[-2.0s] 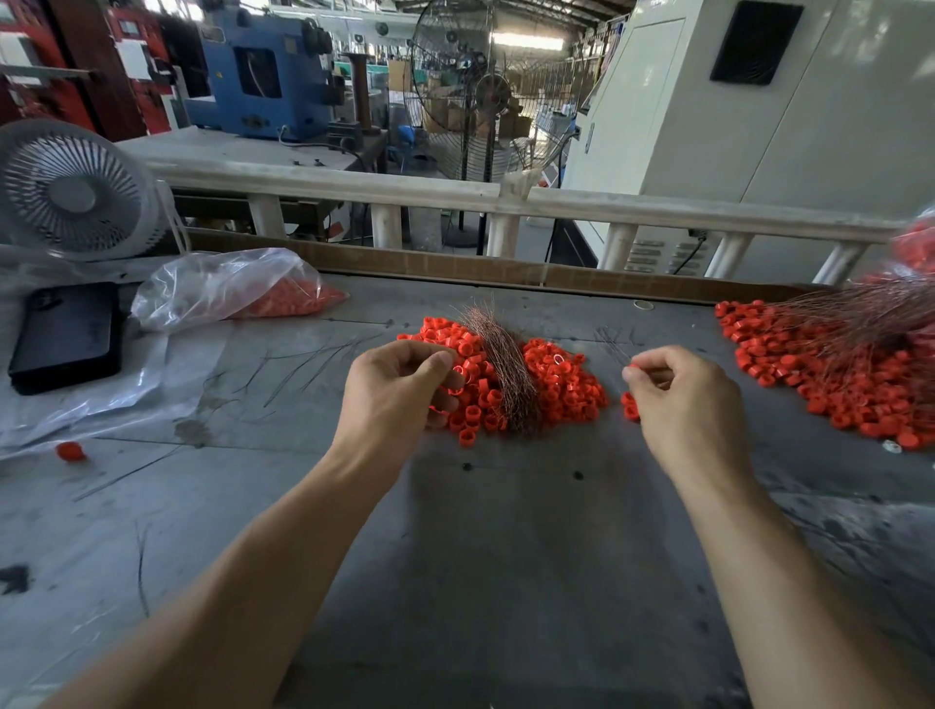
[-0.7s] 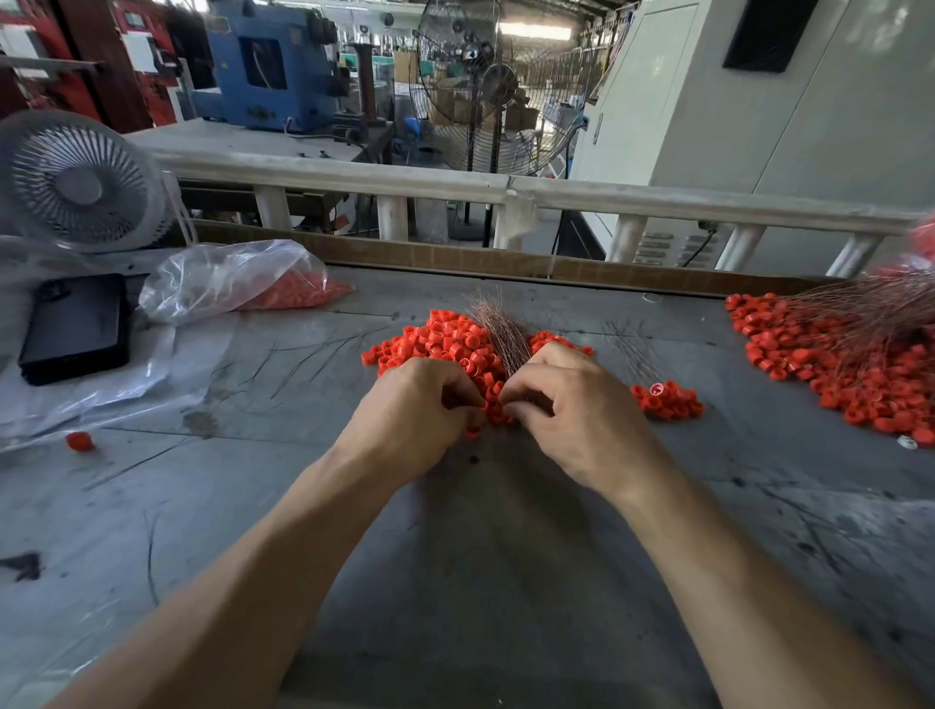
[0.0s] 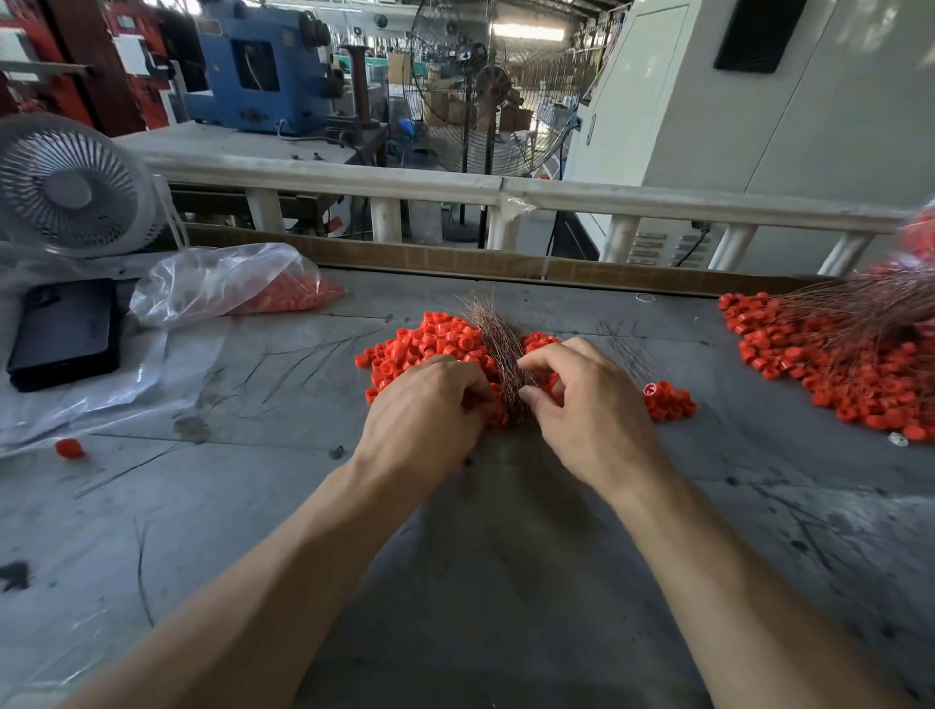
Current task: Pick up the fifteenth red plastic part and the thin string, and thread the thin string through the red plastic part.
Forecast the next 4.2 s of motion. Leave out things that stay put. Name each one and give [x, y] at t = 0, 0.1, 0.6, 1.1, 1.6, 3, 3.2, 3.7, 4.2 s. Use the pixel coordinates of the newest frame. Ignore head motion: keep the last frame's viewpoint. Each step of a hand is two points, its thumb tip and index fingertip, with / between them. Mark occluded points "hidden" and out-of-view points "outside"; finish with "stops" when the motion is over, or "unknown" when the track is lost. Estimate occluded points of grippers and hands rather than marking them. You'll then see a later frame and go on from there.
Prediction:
thin copper wire string: hidden hidden [501, 384] [514, 377] [564, 352] [482, 393] [469, 384] [494, 374] [498, 374]
left hand: [489, 402]/[492, 393] [489, 394]/[492, 389] [495, 391]/[502, 390] [509, 413]/[505, 405] [525, 399]/[525, 395] [473, 392]/[470, 407] [464, 379]/[458, 394] [488, 376]/[487, 386] [443, 380]/[445, 382]
right hand: [520, 387]/[519, 363] [514, 388]/[509, 362] [500, 398]/[498, 392] [531, 352]/[523, 354] [606, 311]/[597, 310] [589, 333]/[581, 296] [611, 321]/[640, 254] [501, 374]/[501, 374] [559, 357]/[551, 366]

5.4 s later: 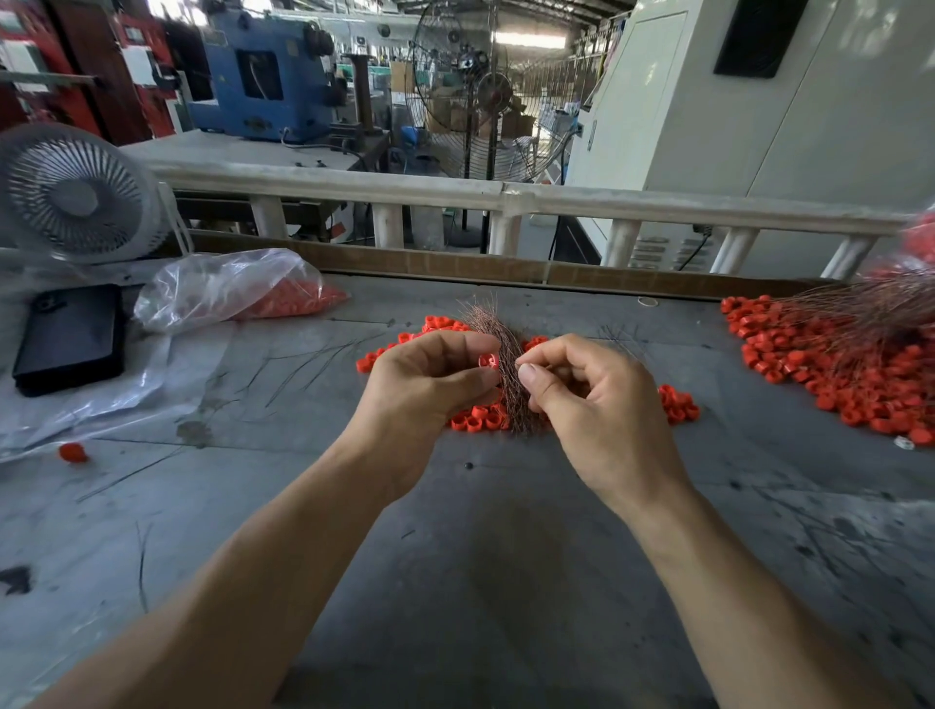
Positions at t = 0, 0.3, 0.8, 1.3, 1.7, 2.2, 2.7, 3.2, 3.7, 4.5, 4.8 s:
left hand: [493, 380]/[492, 351] [498, 380]/[497, 350] [492, 373]/[502, 348] [493, 377]/[503, 350] [497, 378]/[507, 350] [499, 378]/[506, 350] [496, 367]/[514, 346] [489, 374]/[507, 352] [484, 368]/[501, 355] [481, 369]/[489, 359] [483, 370]/[490, 362]
right hand: [525, 366]/[522, 376] [522, 368]/[518, 376] [517, 371]/[510, 379] [512, 372]/[508, 384] [516, 370]/[514, 383] [517, 372]/[513, 384] [524, 369]/[522, 385] [528, 363]/[518, 376] [525, 371]/[513, 359] [575, 399]/[579, 397] [568, 399]/[567, 397]

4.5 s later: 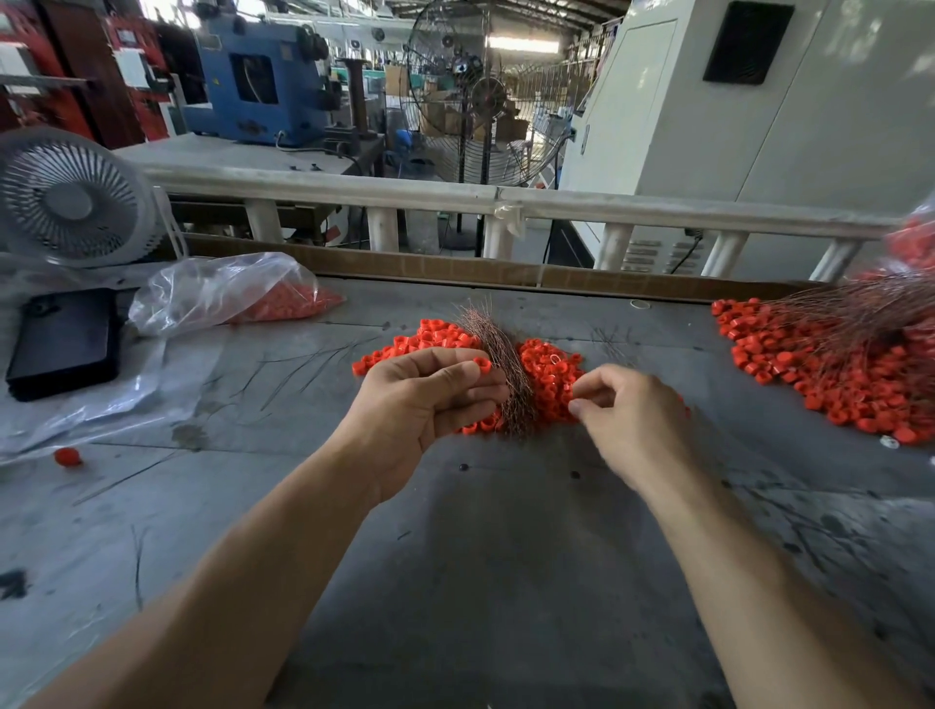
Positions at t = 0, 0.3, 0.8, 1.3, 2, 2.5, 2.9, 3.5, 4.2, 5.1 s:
red plastic cap: [482, 365] [483, 366] [489, 367] [495, 365] [504, 376] [502, 369] [505, 370] [500, 367] [495, 376] [496, 391]
small red plastic insert: hidden hidden [541, 362] [520, 369] [508, 376] hidden hidden hidden hidden hidden
left hand: [476, 371]/[484, 362] [478, 372]/[485, 364] [482, 371]/[491, 364] [486, 371]/[494, 360] [495, 386]/[501, 375] [496, 376]/[501, 373] [491, 374]/[502, 380] [489, 366]/[499, 374] [480, 359]/[488, 367] [425, 329]/[436, 339]
right hand: [569, 401]/[573, 399] [563, 400]/[561, 398] [545, 368]/[545, 363] [520, 365]/[525, 374] [514, 382]/[511, 379] [503, 393]/[500, 369] [504, 380]/[511, 372] [499, 371]/[506, 368] [491, 381]/[490, 360] [494, 397]/[486, 383]

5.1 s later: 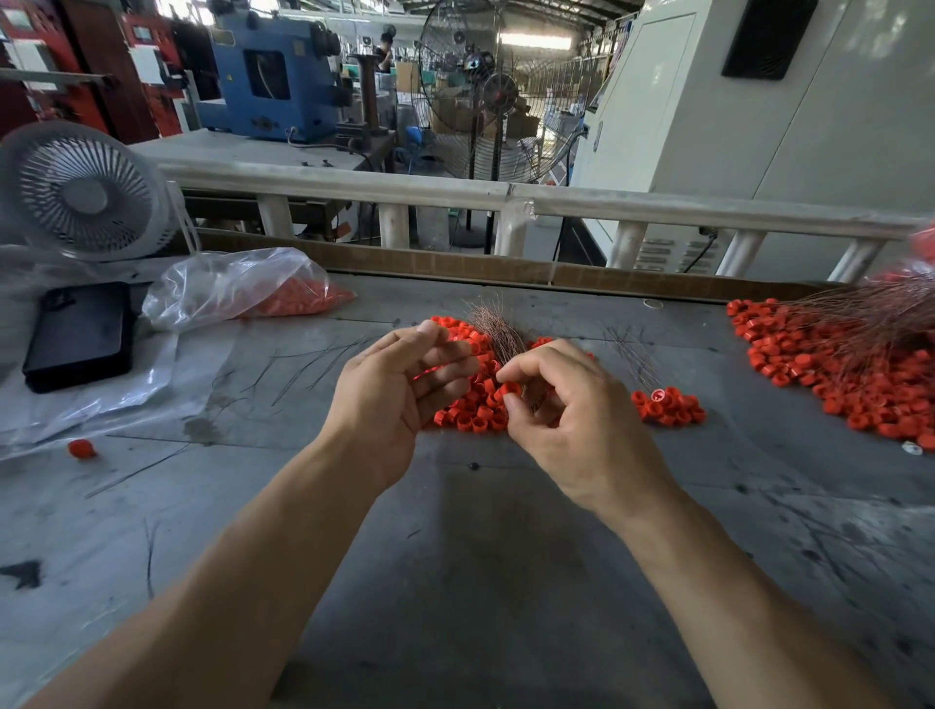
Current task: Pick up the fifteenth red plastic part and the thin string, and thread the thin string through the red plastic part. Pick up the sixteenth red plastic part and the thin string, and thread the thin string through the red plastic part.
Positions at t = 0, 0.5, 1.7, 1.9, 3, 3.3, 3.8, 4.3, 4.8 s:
red plastic cap: [508, 390] [610, 355] hidden hidden hidden hidden hidden hidden hidden
left hand: [437, 326]/[448, 336] [447, 343]/[454, 348] [426, 383]/[434, 385] [386, 369]/[385, 385] [474, 403]/[460, 415] [484, 401]/[472, 402] [474, 390]/[464, 399] [467, 382]/[459, 395] [473, 390]/[463, 398]
right hand: [506, 396]/[498, 382] [607, 358]/[602, 346] [517, 425]/[512, 396] [522, 410]/[518, 405] [532, 411]/[553, 408] [545, 403]/[556, 414] [531, 414]/[523, 392] [516, 407]/[512, 406] [508, 425]/[490, 398]

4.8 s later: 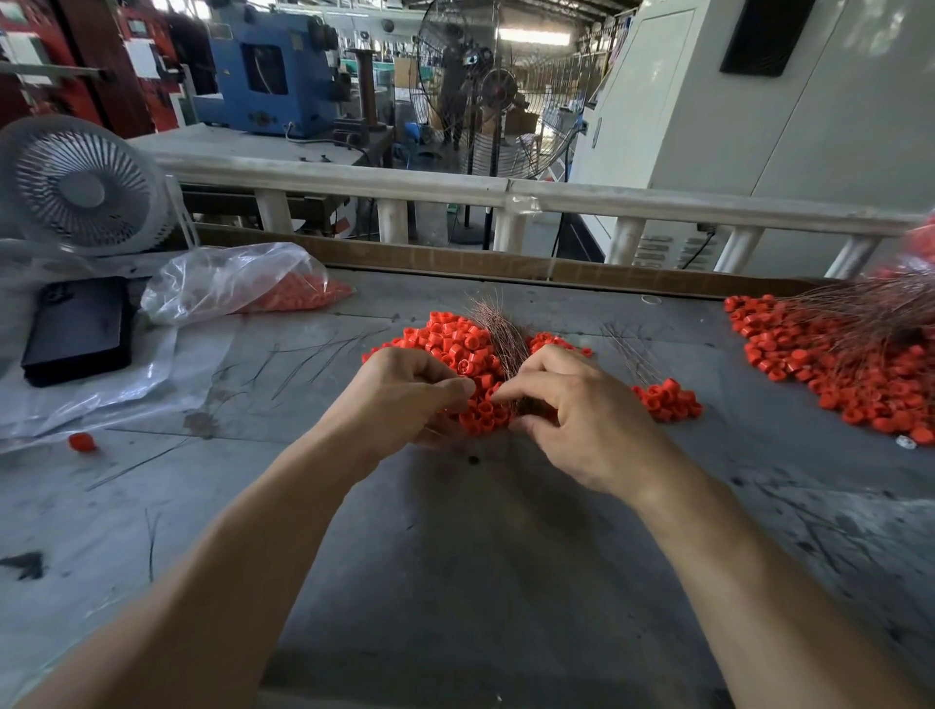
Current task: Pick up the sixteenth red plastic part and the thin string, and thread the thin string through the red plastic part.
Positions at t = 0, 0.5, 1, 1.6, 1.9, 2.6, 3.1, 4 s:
red plastic cap: hidden hidden hidden hidden hidden [443, 333] [494, 352] [494, 342]
thin copper wire string: hidden [492, 404] [493, 393] [524, 361] [595, 329] [558, 343] [505, 380] [523, 342]
left hand: [472, 384]/[463, 392] [470, 378]/[462, 383] [472, 365]/[469, 372] [494, 368]/[499, 379] [496, 368]/[494, 378] [437, 330]/[438, 337] [497, 362]/[489, 352] [485, 352]/[498, 332]
right hand: [507, 419]/[489, 392] [495, 411]/[491, 405] [497, 401]/[500, 400] [539, 352]/[538, 358] [622, 322]/[624, 324] [608, 332]/[591, 356] [511, 387]/[514, 392] [547, 340]/[549, 352]

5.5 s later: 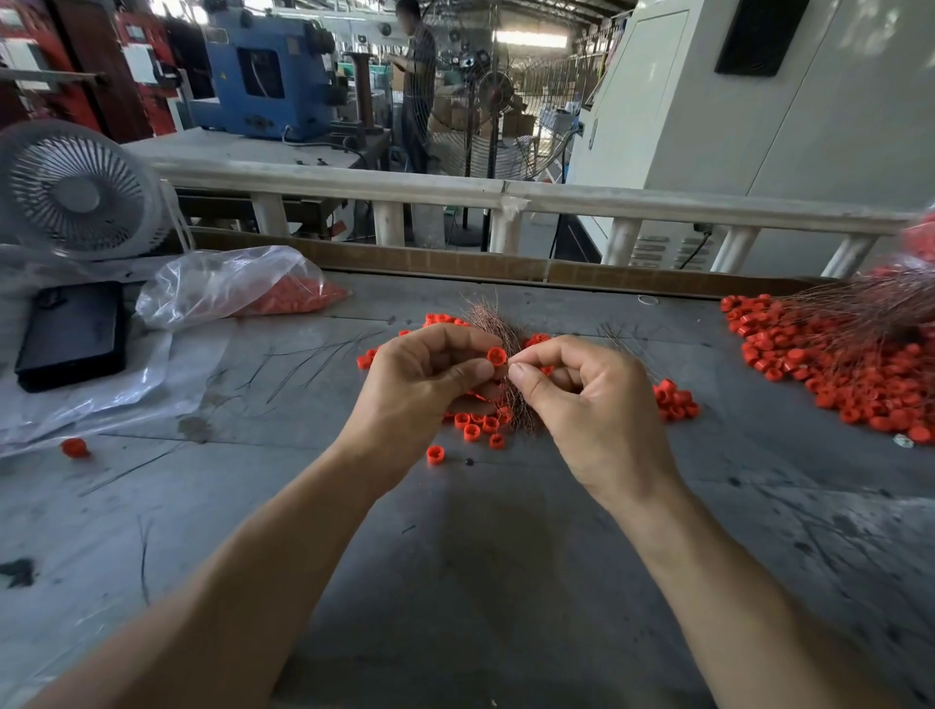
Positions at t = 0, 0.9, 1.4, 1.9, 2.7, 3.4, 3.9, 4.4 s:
small red plastic insert: hidden hidden hidden [495, 441] [504, 405] [513, 369] [506, 370] hidden
left hand: [483, 371]/[495, 352] [485, 371]/[500, 352] [478, 359]/[492, 347] [475, 367]/[485, 359] [472, 367]/[482, 358] [493, 377]/[498, 368] stops
right hand: [514, 367]/[512, 377] [519, 365]/[512, 373] [537, 371]/[516, 363] [493, 433]/[499, 431] [515, 386]/[518, 382] [512, 376]/[510, 365] stops

